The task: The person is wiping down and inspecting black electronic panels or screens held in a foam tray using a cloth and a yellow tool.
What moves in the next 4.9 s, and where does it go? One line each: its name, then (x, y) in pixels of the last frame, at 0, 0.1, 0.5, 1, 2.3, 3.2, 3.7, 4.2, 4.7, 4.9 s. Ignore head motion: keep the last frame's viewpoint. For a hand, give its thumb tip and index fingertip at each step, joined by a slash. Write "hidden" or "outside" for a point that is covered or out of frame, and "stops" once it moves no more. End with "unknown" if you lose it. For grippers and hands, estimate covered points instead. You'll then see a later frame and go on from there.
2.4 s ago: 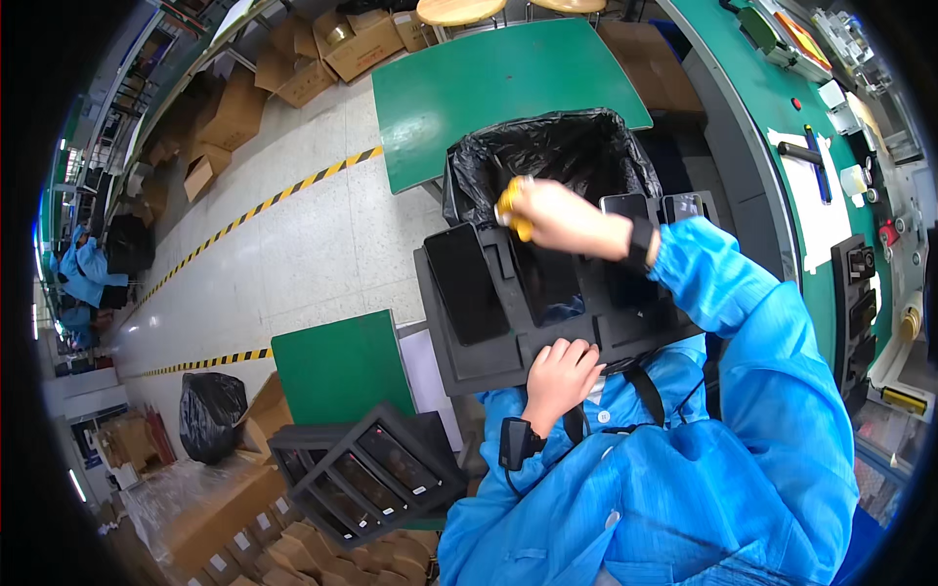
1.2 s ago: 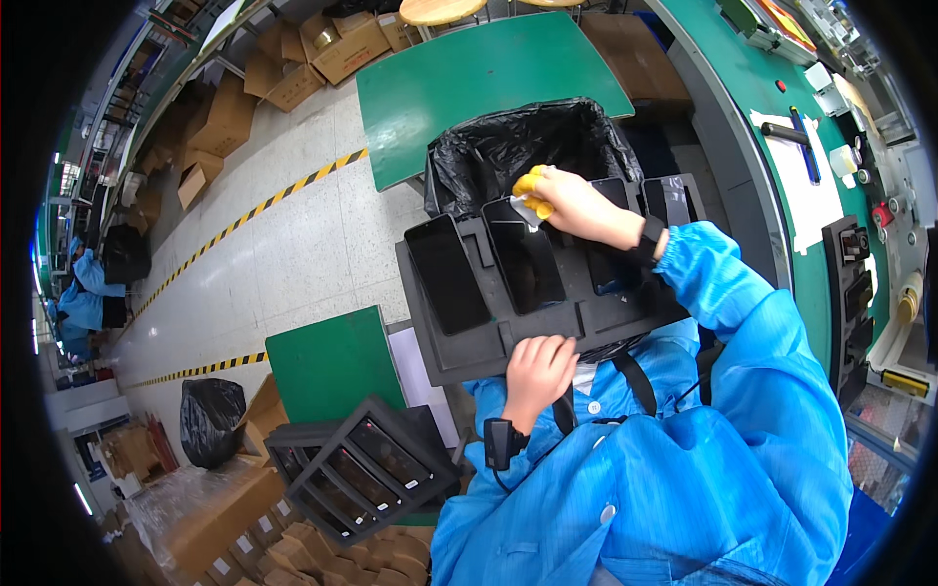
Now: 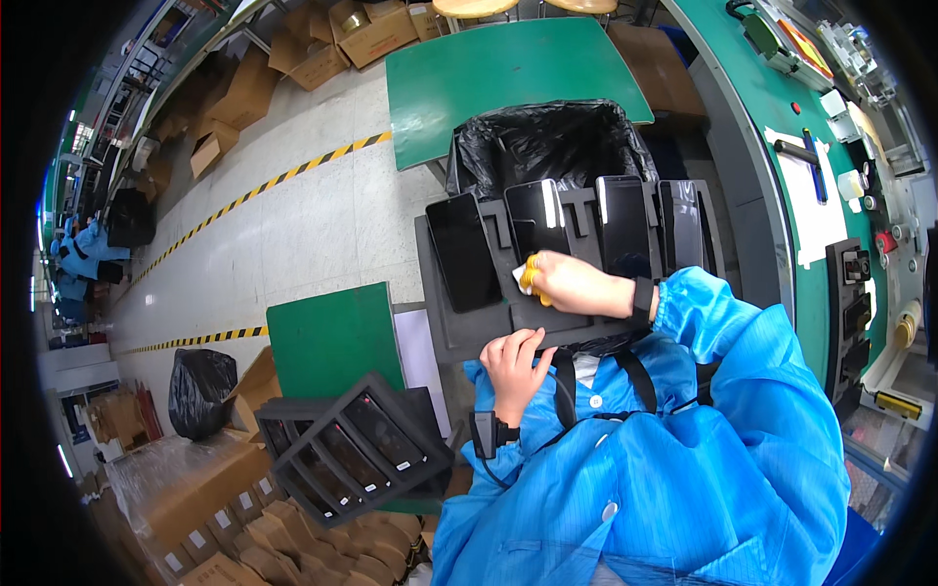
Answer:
small white wiping cloth: (520, 275) (524, 293) (526, 279) (556, 228) (486, 282) (441, 204) (430, 215) (446, 263) (443, 255) (436, 213)
right hand: (542, 292)/(534, 283) (546, 309)/(538, 301) (543, 301)/(537, 290) (575, 245)/(565, 233) (506, 300)/(500, 293) (459, 219)/(450, 212) (454, 229)/(439, 224) (473, 280)/(458, 275) (467, 268)/(461, 261) (455, 231)/(445, 224)

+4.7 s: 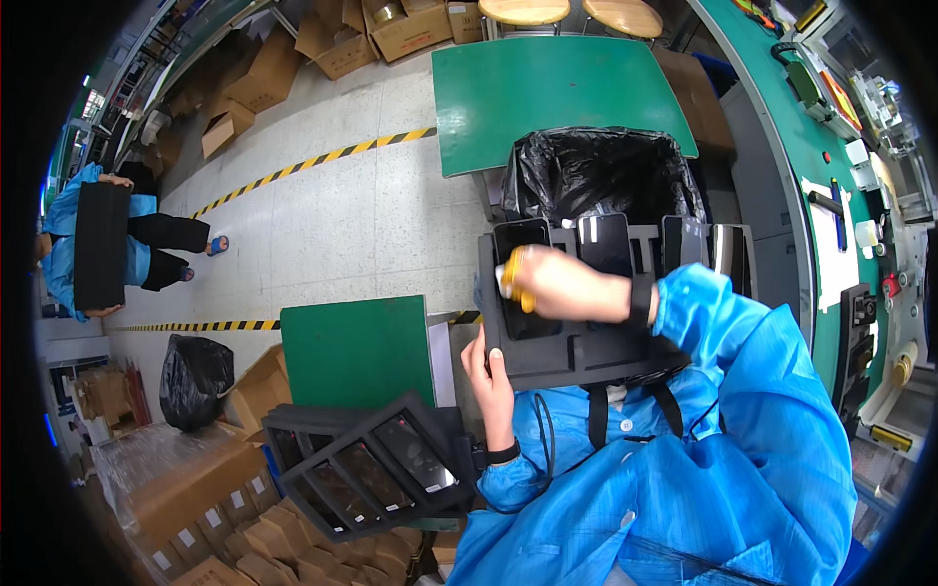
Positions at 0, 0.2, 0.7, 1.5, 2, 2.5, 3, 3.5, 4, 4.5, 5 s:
black foam tray with cleaned screens: (621, 306) (622, 304) (623, 304) (624, 304) (623, 304) (621, 301) (638, 294) (697, 299) (809, 391) (809, 386) (835, 382)
small white wiping cloth: (501, 275) (498, 230) (538, 240) (522, 327) (520, 296) (602, 150) (751, 286) (772, 321) (791, 483) (788, 480) hidden
left hand: (495, 352)/(483, 329) (495, 351)/(484, 328) (495, 351)/(484, 330) (494, 350)/(484, 330) (494, 350)/(484, 331) (493, 348)/(483, 329) (488, 352)/(475, 326) (518, 350)/(500, 301) (778, 293)/(794, 269) (805, 291)/(817, 278) (806, 297)/(812, 297)
right hand: (527, 292)/(521, 284) (516, 251)/(507, 242) (556, 260)/(550, 252) (539, 344)/(532, 334) (540, 315)/(533, 304) (609, 142)/(605, 126) (767, 284)/(755, 273) (779, 322)/(773, 320) (796, 490)/(795, 484) (791, 489)/(791, 481) (817, 430)/(808, 410)

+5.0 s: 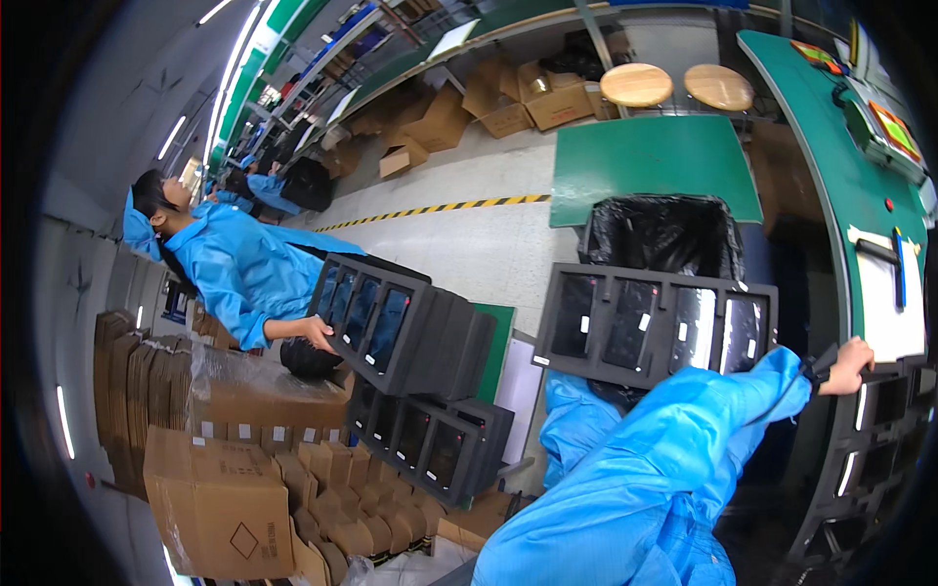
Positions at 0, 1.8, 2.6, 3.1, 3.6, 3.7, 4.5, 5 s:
small white wiping cloth: hidden hidden (742, 351) (738, 374) (713, 375) (724, 383) (727, 396) (713, 397)
black foam tray with white label: (660, 328) hidden (648, 327) (652, 331) (627, 334) (642, 335) stops
left hand: (859, 372)/(864, 371) (286, 185)/(261, 189) (286, 177)/(265, 181) (270, 204)/(254, 203) (299, 255)/(277, 228) (391, 250)/(386, 215) (365, 437)/(358, 427) unknown

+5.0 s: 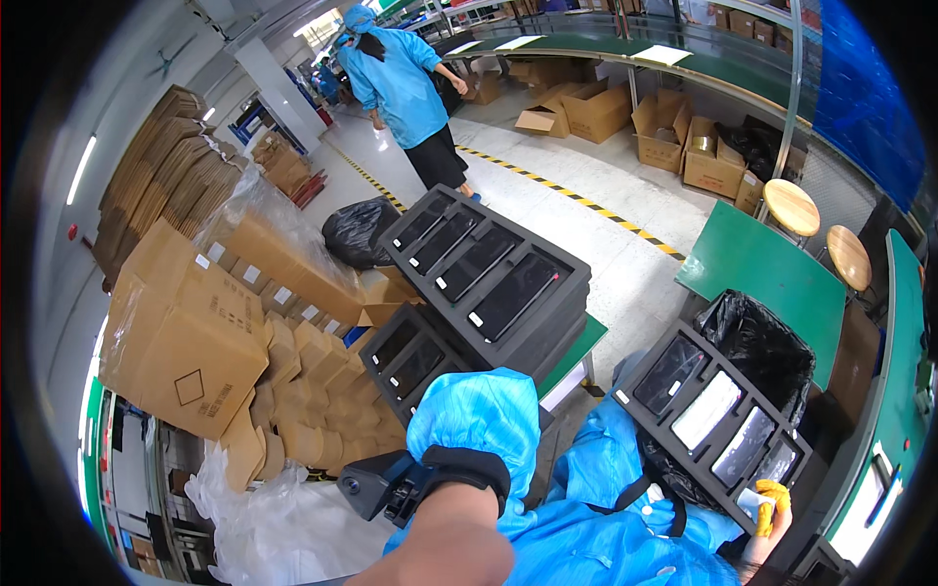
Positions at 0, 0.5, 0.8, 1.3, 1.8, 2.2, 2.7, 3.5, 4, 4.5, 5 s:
small white wiping cloth: (752, 504) (748, 499) (754, 504) (749, 487) (752, 488) (755, 487) (752, 488) (758, 499) (763, 506) (751, 482) (720, 460)
black foam tray with white label: (718, 426) (722, 431) (739, 432) (720, 423) stops
right hand: (767, 500)/(760, 497) (763, 493)/(754, 486) (765, 502)/(760, 497) (760, 485)/(757, 478) (766, 485)/(761, 480) (769, 484)/(764, 479) (767, 484)/(762, 481) (770, 504)/(767, 499) (777, 508)/(776, 501) (756, 488)/(757, 485) (725, 437)/(718, 440)

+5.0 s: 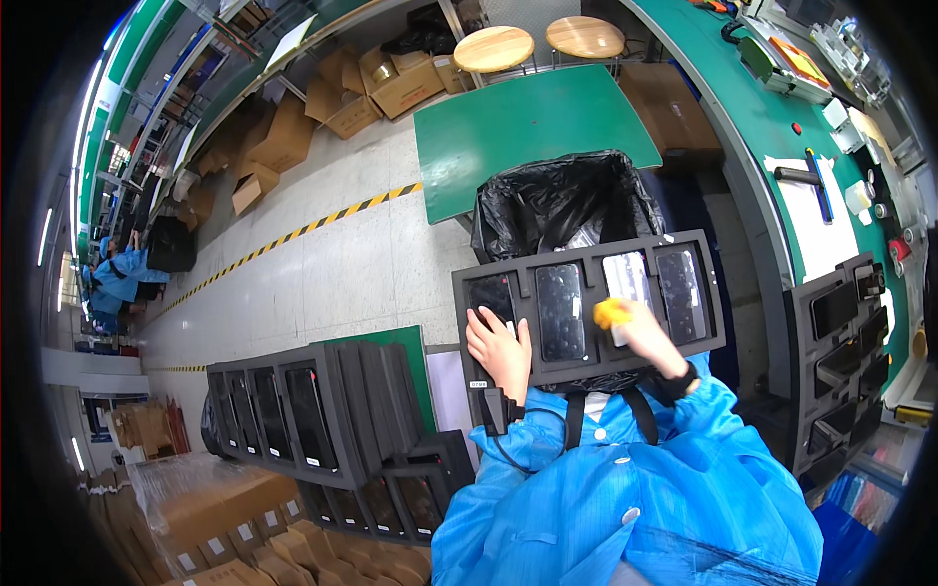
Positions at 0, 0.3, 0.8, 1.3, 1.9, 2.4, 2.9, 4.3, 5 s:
black phone screen panel: (492, 308) (495, 309) (486, 289) (489, 297) stops
black phone screen panel: (561, 312) (559, 302) (551, 284) (556, 291) stops
black phone screen panel: (629, 293) (629, 293) (629, 293) (629, 293) (616, 285) (617, 263) (622, 266) stops
black phone screen panel: (683, 293) (683, 293) (683, 293) (684, 284) (678, 275) (681, 259) (698, 249) (682, 260) (682, 260)
clear protective films: hidden hidden hidden hidden hidden hidden hidden (677, 260) (623, 263)
left hand: (521, 323)/(482, 309) (525, 325)/(489, 302) (511, 304)/(469, 279) (617, 298)/(598, 286) (644, 291)/(606, 274) (634, 266)/(608, 249) (649, 279)/(630, 265) (670, 333)/(672, 307) (627, 333)/(636, 314)
right hand: (601, 313)/(600, 315) (531, 319)/(570, 288) (534, 298)/(571, 272) (679, 292)/(703, 280) (658, 293)/(692, 257) (668, 273)/(699, 247) (706, 240)/(704, 217) (685, 270)/(690, 264) (639, 229)/(642, 224)

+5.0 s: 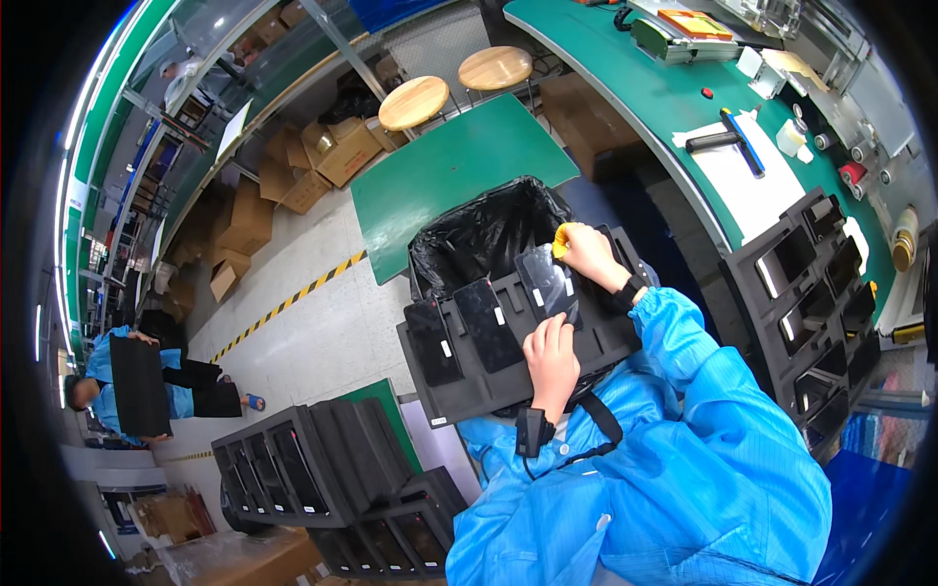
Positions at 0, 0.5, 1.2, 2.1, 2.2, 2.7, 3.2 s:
clear protective films: (547, 283) (548, 284) (495, 331) (499, 322) (498, 321) (437, 373) (444, 338)
left hand: (563, 347)/(568, 328) (564, 347)/(563, 324) (498, 366)/(493, 353) (513, 361)/(505, 340) (514, 360)/(506, 340) (463, 391)/(451, 383) (468, 380)/(455, 362)
right hand: (558, 246)/(561, 240) (557, 250)/(563, 247) (501, 296)/(499, 288) (499, 282)/(502, 274) (497, 288)/(498, 279) (434, 346)/(433, 337) (443, 300)/(449, 292)

